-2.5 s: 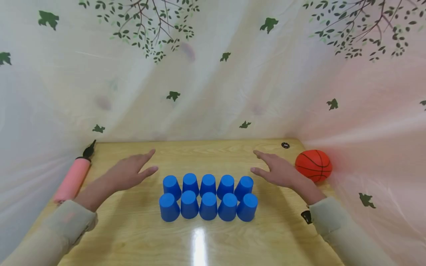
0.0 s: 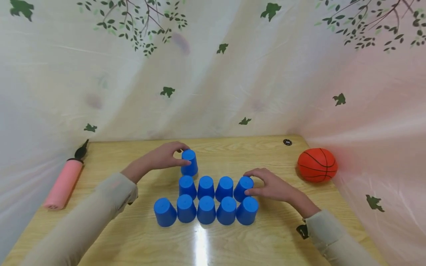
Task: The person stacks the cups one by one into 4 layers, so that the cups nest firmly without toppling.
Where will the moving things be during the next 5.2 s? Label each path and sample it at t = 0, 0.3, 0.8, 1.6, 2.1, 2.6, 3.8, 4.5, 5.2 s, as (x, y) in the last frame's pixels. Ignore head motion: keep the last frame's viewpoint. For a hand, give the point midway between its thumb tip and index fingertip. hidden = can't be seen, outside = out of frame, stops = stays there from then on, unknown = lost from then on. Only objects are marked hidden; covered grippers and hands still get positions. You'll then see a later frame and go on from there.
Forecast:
blue plastic cup: (189, 163) (198, 159) (203, 164) stops
blue plastic cup: (244, 188) (244, 188) (244, 188) (244, 188) (244, 188) (245, 185) (234, 161) (226, 162) (223, 164)
left hand: (191, 158) (200, 154) (206, 158) (208, 159) (207, 159) (195, 159) (182, 178) (186, 184) unknown
right hand: (245, 184) (245, 184) (244, 184) (245, 185) (246, 185) (246, 180) (235, 155) (227, 157) (223, 158)

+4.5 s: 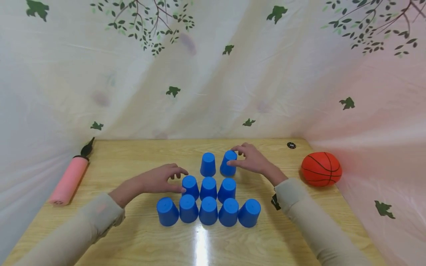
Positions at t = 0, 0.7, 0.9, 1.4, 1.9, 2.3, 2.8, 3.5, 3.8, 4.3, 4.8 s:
blue plastic cup: (190, 186) (190, 186) (190, 186) (190, 186) (190, 186) (190, 186) (188, 183) (186, 177) (188, 172) (190, 166) (190, 164)
right hand: (230, 158) (226, 159) (226, 159) (225, 159) (225, 159) (224, 159) (224, 160) (226, 158) (228, 158) (238, 160) (240, 168)

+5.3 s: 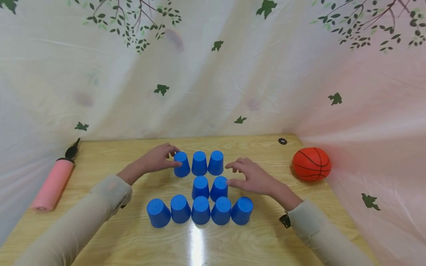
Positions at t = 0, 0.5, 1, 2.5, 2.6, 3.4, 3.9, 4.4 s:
blue plastic cup: (220, 188) (220, 188) (220, 188) (220, 188) (219, 188) (229, 180) (240, 170) (239, 165)
left hand: (182, 159) (183, 159) (183, 159) (183, 160) (183, 160) (188, 167) (195, 180) (198, 182)
right hand: (227, 176) (221, 180) (220, 182) (220, 186) (220, 187) (230, 175) (241, 165) (240, 159)

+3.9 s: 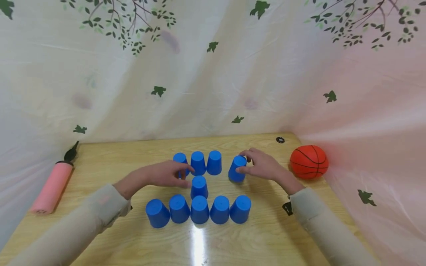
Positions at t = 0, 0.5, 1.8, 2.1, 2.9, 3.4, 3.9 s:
blue plastic cup: (238, 169) (236, 164) (230, 163) stops
left hand: (193, 180) (196, 182) (198, 184) (199, 185) (201, 185) (201, 185) (199, 182)
right hand: (238, 164) (237, 159) (231, 158) stops

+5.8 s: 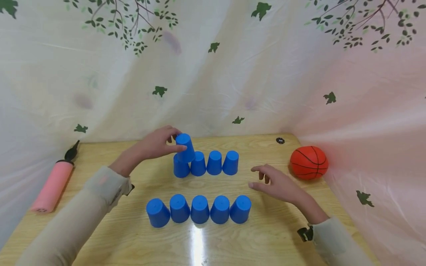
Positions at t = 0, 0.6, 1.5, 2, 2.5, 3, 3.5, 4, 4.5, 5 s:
left hand: (185, 143) (185, 143) (187, 143) (187, 143) (188, 144) (188, 144) (189, 144) (188, 144) (177, 146) (155, 170)
right hand: (251, 178) (246, 195) (245, 201) (243, 202) (242, 203) (242, 205) (242, 206) (241, 206) (242, 205) (245, 199)

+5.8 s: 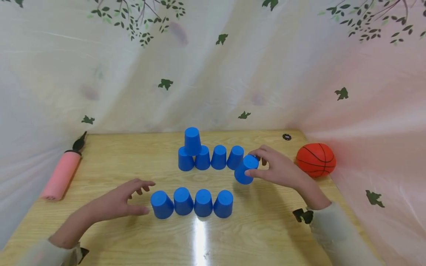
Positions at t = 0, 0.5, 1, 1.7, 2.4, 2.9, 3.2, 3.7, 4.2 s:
blue plastic cup: (246, 169) (242, 152) (238, 145) (234, 143) stops
left hand: (153, 196) (155, 200) (159, 200) stops
right hand: (247, 166) (242, 149) (238, 141) (234, 139) (233, 137) stops

